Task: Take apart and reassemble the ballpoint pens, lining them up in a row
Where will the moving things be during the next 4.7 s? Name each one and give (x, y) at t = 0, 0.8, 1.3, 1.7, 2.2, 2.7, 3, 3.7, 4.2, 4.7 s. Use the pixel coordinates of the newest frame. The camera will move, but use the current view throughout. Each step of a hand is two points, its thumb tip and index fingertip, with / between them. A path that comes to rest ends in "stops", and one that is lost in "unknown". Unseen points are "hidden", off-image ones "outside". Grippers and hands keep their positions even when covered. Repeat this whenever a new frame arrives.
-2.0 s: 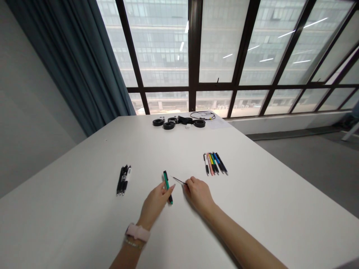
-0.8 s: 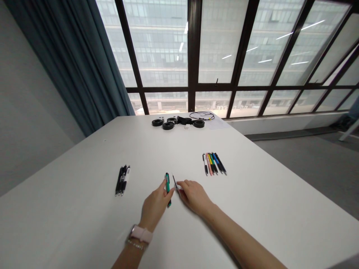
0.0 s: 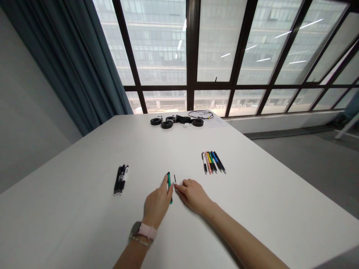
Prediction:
left hand: (172, 185)/(166, 176) (169, 188)/(166, 177) (174, 191)/(168, 177) (172, 188)/(167, 177) (171, 186)/(167, 178) (165, 189)/(166, 178) (164, 190)/(166, 180) (166, 189)/(168, 193) (164, 188)/(167, 192) (164, 188)/(169, 184)
right hand: (178, 191)/(175, 188) (183, 185)/(181, 185) (184, 188)/(181, 188) (182, 186)/(181, 188) (183, 187)/(181, 187) (185, 180)/(183, 183) (185, 180)/(183, 182) (185, 179)/(182, 182) (185, 179)/(182, 180) (186, 179)/(182, 179)

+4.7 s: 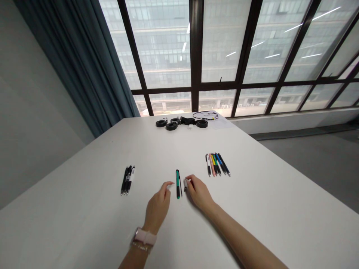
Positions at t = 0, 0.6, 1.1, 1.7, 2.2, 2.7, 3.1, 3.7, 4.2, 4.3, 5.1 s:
left hand: (167, 189)/(172, 186) (166, 191)/(170, 194) stops
right hand: (189, 181)/(186, 181) (190, 180)/(187, 180) (194, 175)/(196, 183) (193, 176)/(194, 184) (193, 176)/(194, 183) (193, 176)/(193, 184) (193, 175)/(193, 183) (193, 175)/(192, 183) stops

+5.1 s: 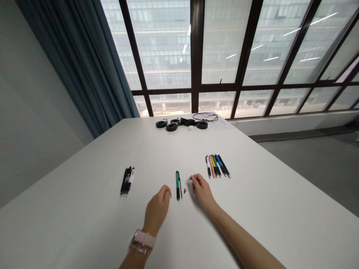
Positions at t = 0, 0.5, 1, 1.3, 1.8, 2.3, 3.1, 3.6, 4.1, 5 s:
green pen barrel with black grip: (178, 185) (178, 185) (177, 184) (174, 185) (173, 184) (174, 183) (164, 178) (164, 179) (153, 175) (147, 178)
thin ink refill: (181, 188) (181, 188) (181, 188) (181, 188) (181, 188) (179, 188) (175, 187) (176, 186) (171, 186) (171, 191)
left hand: (166, 192)/(169, 197) (167, 191)/(171, 191) (176, 194)/(173, 195) (175, 193)/(173, 197) (174, 191)/(172, 197) (174, 190)/(172, 197) (164, 179)/(166, 189) (165, 179)/(166, 189) (157, 178)/(160, 184) (155, 178)/(157, 184)
right hand: (193, 177)/(190, 183) (194, 173)/(192, 181) (192, 175)/(191, 181) (190, 178)/(189, 177) (187, 182)/(184, 178) (188, 184)/(183, 179) (171, 196)/(173, 186) (176, 192)/(172, 192) (175, 194)/(169, 188) (177, 201)/(170, 193)

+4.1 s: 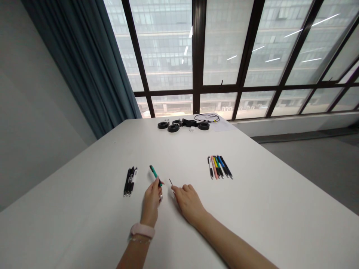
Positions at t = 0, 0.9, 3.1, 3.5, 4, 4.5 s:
green pen barrel with black grip: (156, 176) (150, 179) (162, 193) (162, 192) (160, 193) (158, 192)
thin ink refill: (173, 187) (174, 191) (181, 188) (181, 185) (180, 186) (178, 184)
left hand: (159, 178)/(162, 185) (158, 179)/(159, 184) (167, 179)/(175, 187) (166, 180)/(171, 186) stops
right hand: (177, 194)/(172, 189) (179, 201)/(172, 193) (183, 183)/(186, 178) (188, 177)/(186, 177) (184, 181)/(184, 182) (187, 182)/(187, 180)

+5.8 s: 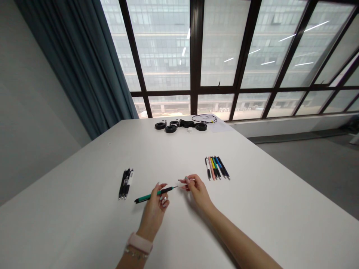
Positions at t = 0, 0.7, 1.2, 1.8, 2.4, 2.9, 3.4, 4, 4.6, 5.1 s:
small metal pen tip cone: (185, 185) (181, 187) (178, 188) (179, 193) (179, 195) (180, 194) (177, 195) (179, 193) (180, 196) (179, 196)
left hand: (161, 182)/(164, 186) (162, 183)/(166, 186) (163, 182)/(166, 186) (166, 182)/(170, 187) stops
right hand: (187, 179)/(184, 179) (182, 184)/(179, 185) (179, 188)/(179, 187) (178, 187)/(181, 196) (180, 186)/(182, 203) (178, 188)/(180, 203) (176, 192)/(178, 204) (179, 188)/(180, 197) (179, 188)/(179, 202) (177, 193)/(179, 199)

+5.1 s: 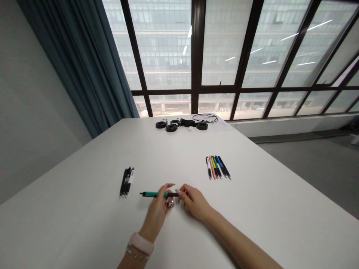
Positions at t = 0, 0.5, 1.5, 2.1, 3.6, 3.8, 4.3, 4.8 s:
green pen barrel with black grip: (160, 194) (160, 195) (205, 169) (206, 167) stops
small metal pen tip cone: (180, 195) (181, 195) hidden hidden (209, 179) stops
left hand: (169, 183)/(173, 186) (169, 183)/(173, 186) (183, 193)/(181, 203) (183, 193)/(182, 203) (181, 194)/(179, 204) (182, 194)/(178, 204) (153, 184)/(153, 183) (133, 188)/(127, 184)
right hand: (178, 192)/(180, 198) (179, 190)/(179, 201) (206, 171)/(203, 166) (207, 176)/(205, 172) (182, 196)/(181, 194) stops

